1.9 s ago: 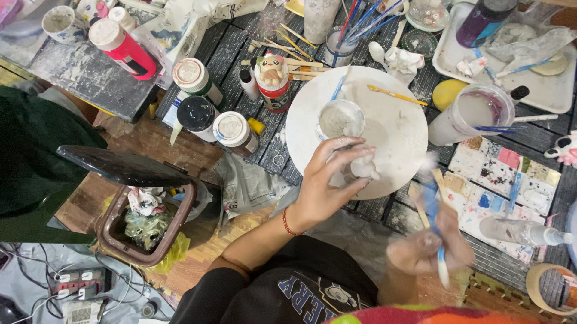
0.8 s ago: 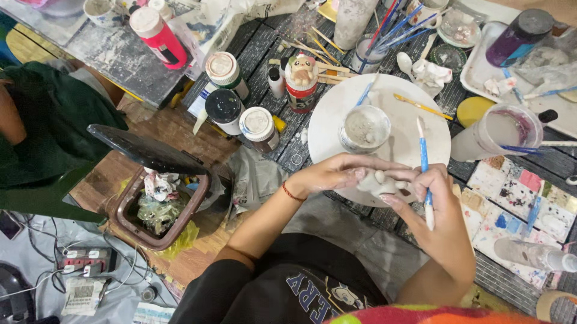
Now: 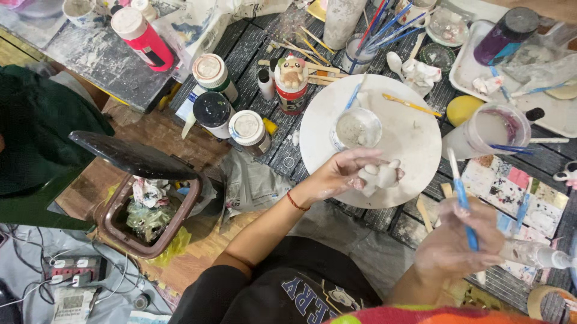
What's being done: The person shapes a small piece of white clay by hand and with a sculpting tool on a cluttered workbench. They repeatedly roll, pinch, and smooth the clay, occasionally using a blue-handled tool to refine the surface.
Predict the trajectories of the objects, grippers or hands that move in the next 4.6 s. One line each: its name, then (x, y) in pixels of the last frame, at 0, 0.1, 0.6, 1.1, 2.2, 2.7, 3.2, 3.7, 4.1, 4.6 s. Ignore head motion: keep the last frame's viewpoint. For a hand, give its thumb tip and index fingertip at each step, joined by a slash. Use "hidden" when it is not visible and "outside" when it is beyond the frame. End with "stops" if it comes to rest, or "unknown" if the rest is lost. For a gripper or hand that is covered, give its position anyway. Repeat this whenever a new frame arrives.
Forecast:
small white clay figure: (380, 177) (380, 173) (377, 171) (377, 177) (373, 179) (405, 170) (469, 111) (474, 98) (469, 94) (451, 83)
blue-handled sculpting tool with white tips: (465, 212) (458, 224) (434, 233) (432, 226) (435, 235) (456, 232) (521, 196) (516, 183) (508, 177) (498, 169)
left hand: (361, 183)/(381, 153) (363, 181)/(378, 158) (360, 188)/(369, 171) (358, 191)/(368, 178) (357, 192)/(367, 181) (380, 184)/(396, 172) (435, 129)/(461, 107) (438, 118)/(466, 94) (435, 113)/(463, 89) (421, 101)/(446, 76)
right hand: (489, 254)/(472, 216) (475, 243)/(470, 220) (442, 232)/(457, 236) (438, 222)/(448, 228) (440, 226)/(450, 234) (466, 225)/(477, 232) (539, 194)/(542, 200) (537, 185)/(532, 186) (529, 176)/(527, 182) (515, 167)/(512, 172)

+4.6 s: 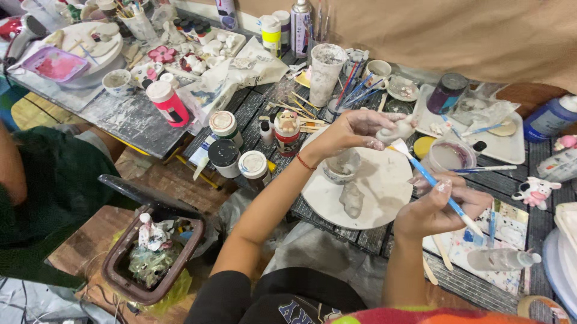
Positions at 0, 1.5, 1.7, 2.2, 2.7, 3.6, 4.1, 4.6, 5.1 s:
small white clay figure: (397, 132) (352, 114) (353, 119) (350, 129) (350, 130) (345, 136) (341, 139) (347, 143) (345, 144)
blue-handled sculpting tool with white tips: (438, 188) (388, 160) (388, 168) (384, 181) (382, 181) (369, 191) (375, 197) (379, 198) (384, 199)
left hand: (378, 146)/(393, 128) (334, 133)/(343, 112) (337, 139)/(347, 117) (332, 148)/(341, 127) (331, 149)/(340, 128) (330, 158)/(336, 140) (327, 158)/(330, 140) (333, 161)/(338, 143) (333, 163)/(337, 144)
right hand: (447, 184)/(450, 191) (394, 156)/(402, 163) (394, 165)/(406, 171) (389, 179)/(403, 182) (384, 178)/(397, 183) (374, 189)/(388, 194) (381, 191)/(391, 197) (388, 193)/(396, 197) (391, 193)/(399, 196)

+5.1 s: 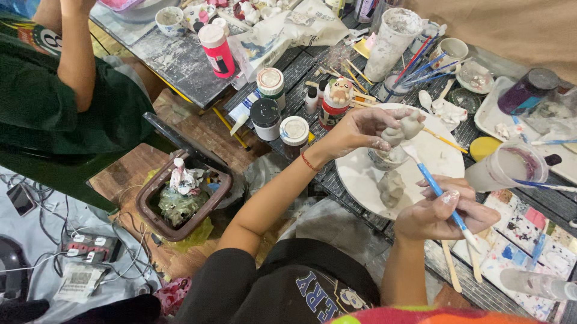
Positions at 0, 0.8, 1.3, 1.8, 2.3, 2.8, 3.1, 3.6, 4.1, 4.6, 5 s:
small white clay figure: (405, 128) (397, 131) (396, 136) (393, 135) (385, 139) (380, 142) (378, 148) (367, 166) (364, 184) stops
blue-handled sculpting tool with white tips: (442, 198) (427, 198) (419, 197) (416, 195) (417, 200) (407, 195) (403, 196) (428, 232) (439, 239) (394, 251) (400, 251)
left hand: (384, 146)/(394, 126) (376, 151)/(390, 123) (378, 154)/(391, 126) (375, 154)/(388, 127) (369, 156)/(382, 130) (365, 159)/(377, 131) (362, 168)/(374, 137) (354, 184)/(370, 146) (350, 206)/(374, 162) (348, 214)/(363, 156) (349, 213)/(362, 158)
right hand: (455, 194)/(461, 198) (436, 193)/(446, 200) (427, 192)/(438, 199) (425, 191)/(436, 197) (429, 196)/(438, 200) (415, 190)/(427, 195) (414, 194)/(427, 202) (440, 225)/(453, 232) (446, 235)/(464, 232) (403, 263)/(421, 261) (410, 260)/(427, 257)

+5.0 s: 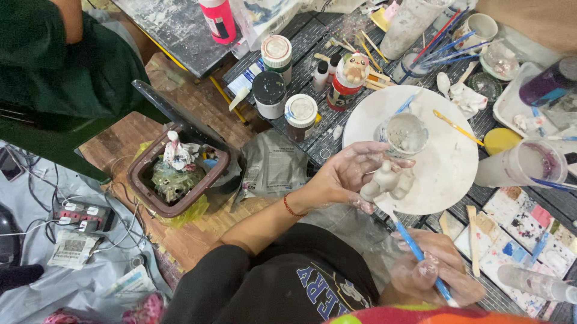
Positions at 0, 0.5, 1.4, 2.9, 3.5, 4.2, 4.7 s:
small white clay figure: (381, 182) (382, 179) (382, 179) (385, 182) (389, 188) (389, 191) (394, 195)
blue-handled sculpting tool with white tips: (417, 254) (420, 245) (452, 238) (439, 208) (446, 213) (464, 253) (411, 260)
left hand: (366, 211)/(386, 152) (370, 206)/(387, 146) (364, 198)/(381, 156) (373, 207)/(382, 144) (377, 218)/(389, 154) (387, 158)/(437, 148) (381, 160)/(434, 149)
right hand: (429, 266)/(445, 261) (430, 256)/(428, 240) (482, 249)/(468, 239) (364, 210)/(410, 218) (376, 203)/(417, 221) (485, 297)/(454, 240) (409, 262)/(411, 261)

